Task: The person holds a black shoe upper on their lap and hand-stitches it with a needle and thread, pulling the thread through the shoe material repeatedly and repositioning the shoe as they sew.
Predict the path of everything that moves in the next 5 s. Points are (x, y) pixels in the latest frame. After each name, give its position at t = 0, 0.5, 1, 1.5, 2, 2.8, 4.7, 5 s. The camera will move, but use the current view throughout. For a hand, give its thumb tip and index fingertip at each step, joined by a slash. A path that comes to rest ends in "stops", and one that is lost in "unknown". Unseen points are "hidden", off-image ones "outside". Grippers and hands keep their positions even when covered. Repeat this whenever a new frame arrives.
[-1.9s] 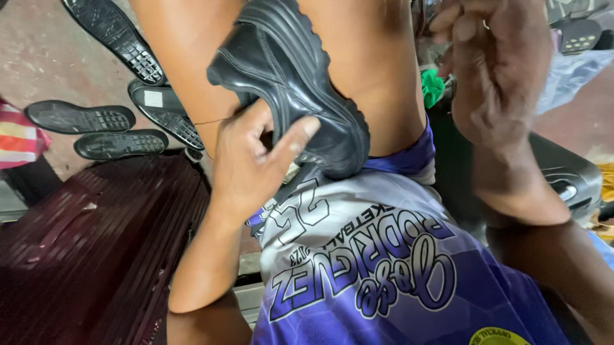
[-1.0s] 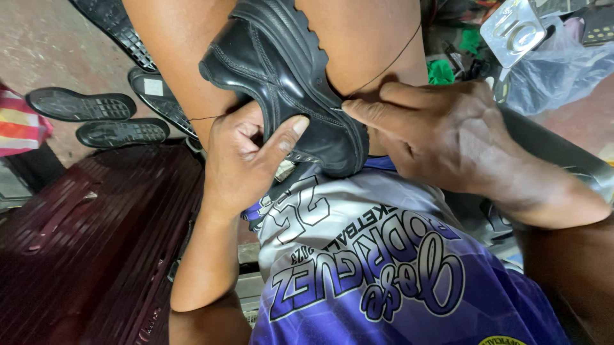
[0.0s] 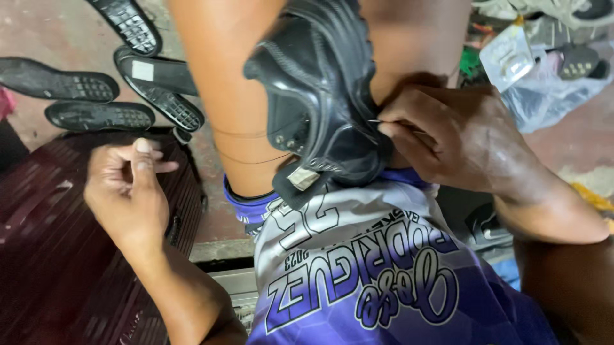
black leather shoe: (323, 101) (317, 104) (317, 98) (319, 101) (319, 96) (327, 101) (332, 76) (335, 85)
stitching awl needle: (386, 122) (389, 123) (401, 121) (381, 122) (369, 122) (496, 93) hidden (388, 134)
black thread: (240, 134) (210, 132) (250, 171) (210, 124) (212, 122) (409, 95) (422, 96) (447, 81)
left hand: (143, 138)/(144, 143) (287, 143)/(281, 140) (238, 136)/(241, 144) (301, 121)/(307, 131) (295, 125)/(289, 130) (287, 122)/(283, 116) (419, 162)/(405, 28) (394, 153)/(394, 84)
right hand: (386, 122)/(396, 119) (382, 125)/(392, 116) (383, 127)/(387, 115) (373, 131)/(385, 120) (395, 134)/(388, 124) (444, 103)/(504, 93) unknown

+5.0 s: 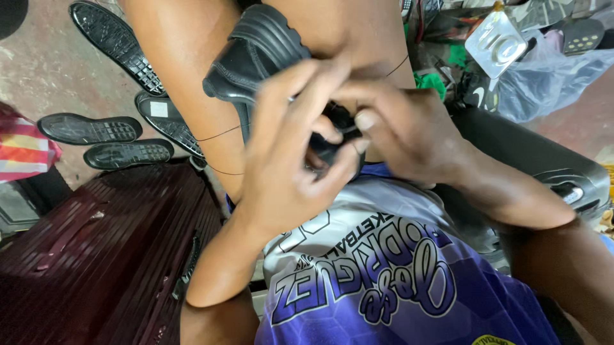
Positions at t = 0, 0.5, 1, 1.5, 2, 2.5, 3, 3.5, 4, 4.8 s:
black leather shoe: (269, 84) (283, 97) (284, 101) (284, 97) (283, 99) (285, 100) (286, 101) (266, 75) (288, 104) (310, 100)
stitching awl needle: (353, 127) (361, 121) (359, 113) (367, 115) (362, 108) (352, 104) (391, 85) (315, 119) (347, 124) (397, 131)
black thread: (395, 69) (245, 149) (223, 131) (354, 99) (250, 143) (253, 171) (358, 104) (390, 54) (223, 136) (399, 69)
left hand: (343, 140)/(314, 75) (260, 131)/(232, 161) (180, 138)/(172, 140) (279, 132)/(269, 137) (228, 144)/(231, 149) (263, 128)/(224, 152) (262, 131)/(255, 132) (260, 131)/(242, 151) (170, 145)/(174, 143) (315, 123)/(292, 142)
right hand: (380, 122)/(365, 93) (329, 157)/(337, 95) (326, 145)/(339, 81) (344, 151)/(349, 73) (352, 143)/(353, 100) (339, 150)/(345, 99) (368, 94)/(376, 103) (288, 110)/(312, 116) (372, 77)/(364, 91) (395, 131)/(373, 114)

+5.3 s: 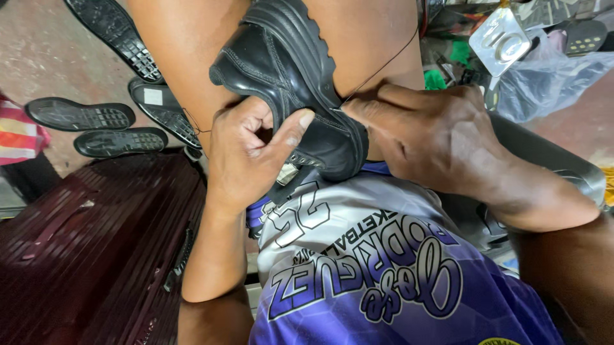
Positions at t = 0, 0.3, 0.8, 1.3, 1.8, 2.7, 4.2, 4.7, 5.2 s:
black leather shoe: (293, 88) (282, 85) (287, 94) (279, 94) (284, 87) (286, 69) (270, 61) (263, 65) (283, 87)
stitching awl needle: (341, 110) (344, 107) (350, 103) (340, 104) (327, 103) (442, 87) hidden (347, 121) (361, 100)
black thread: (384, 65) (384, 65) (204, 132) (196, 133) (384, 53) (375, 78) (371, 65) (390, 70) (242, 140)
left hand: (306, 115)/(271, 139) (304, 111)/(265, 136) (250, 140)/(246, 144) (258, 114)/(260, 115) (275, 117)/(265, 123) (329, 131)/(310, 123) (362, 143)/(308, 9) (350, 127)/(317, 32) (265, 124)/(232, 154)
right hand: (376, 124)/(351, 104) (351, 125)/(334, 105) (349, 108)/(355, 98) (342, 109)/(348, 103) (353, 110)/(346, 106) (411, 93)/(468, 85) (516, 17)/outside (382, 110)/(368, 84) (322, 143)/(336, 73)

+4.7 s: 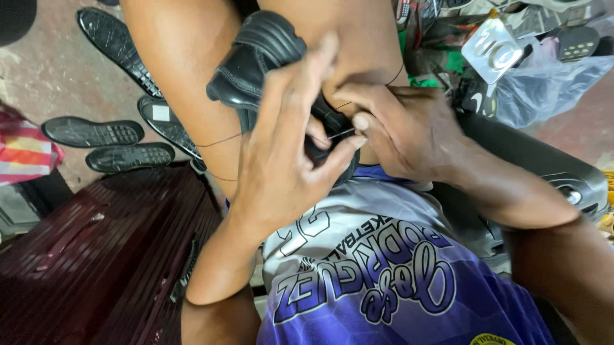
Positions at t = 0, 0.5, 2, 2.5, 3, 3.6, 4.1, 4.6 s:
black leather shoe: (264, 84) (284, 103) (289, 101) (264, 92) (286, 99) (290, 94) (276, 81) (293, 105)
stitching awl needle: (345, 132) (357, 113) hidden (322, 107) (329, 111) (336, 115) (339, 111) (342, 108)
black thread: (384, 84) (243, 154) (340, 107) (356, 50) (356, 46) (356, 46) (356, 46) (219, 172)
left hand: (346, 138)/(312, 55) (267, 137)/(237, 166) (273, 129)/(271, 116) (269, 139)/(254, 142) (230, 131)/(227, 118) (294, 118)/(272, 143) (298, 116)/(266, 140) (207, 151)/(211, 162)
right hand: (378, 122)/(364, 97) (322, 154)/(332, 88) (336, 99)/(343, 104) (290, 97)/(314, 109) (439, 53)/(417, 46) (359, 125)/(335, 106) (326, 112)/(330, 108) (344, 109)/(352, 104)

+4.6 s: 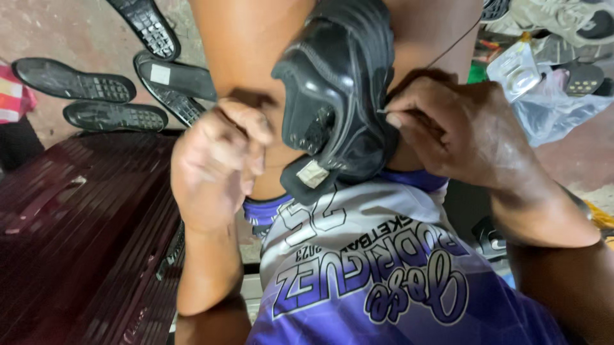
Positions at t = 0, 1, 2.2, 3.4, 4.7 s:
black leather shoe: (341, 101) (343, 97) (373, 66) (346, 69) (333, 91)
black thread: (273, 168) (441, 49) (447, 67) (429, 76) (246, 112)
left hand: (254, 140)/(254, 152) (329, 117)/(323, 119) (411, 117)/(423, 109) (427, 150)/(419, 18) (161, 101)/(150, 146)
right hand: (395, 115)/(406, 111) (397, 119)/(403, 112) (405, 155)/(425, 110) (530, 84)/(526, 43) (349, 137)/(382, 83)

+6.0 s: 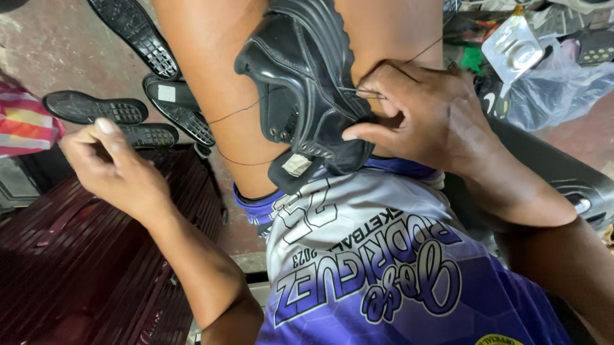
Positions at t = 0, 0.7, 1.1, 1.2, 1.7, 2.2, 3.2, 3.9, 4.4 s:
black leather shoe: (307, 91) (308, 94) (310, 85) (311, 85) (310, 84) (289, 49) (313, 81) (305, 75) (311, 86)
stitching awl needle: (365, 92) (375, 88) (388, 97) (389, 96) (402, 77) (335, 81) (378, 101) (371, 94) (365, 89)
black thread: (235, 112) (222, 109) (362, 92) (362, 93) (363, 88) (409, 24) (412, 42) (412, 42) (219, 116)
left hand: (108, 119)/(119, 139) (152, 124)/(148, 113) (300, 119)/(286, 116) (296, 105)/(282, 115) (290, 115)/(293, 99) (299, 115)/(288, 117) (311, 99)/(294, 118) (318, 101)/(287, 125) (275, 137)/(276, 130)
right hand: (348, 134)/(369, 90) (353, 130)/(370, 87) (371, 113)/(378, 94) (375, 109)/(383, 98) (380, 88)/(386, 96) (302, 60)/(330, 82) (378, 108)/(362, 86) (366, 108)/(350, 85) (364, 93)/(369, 83)

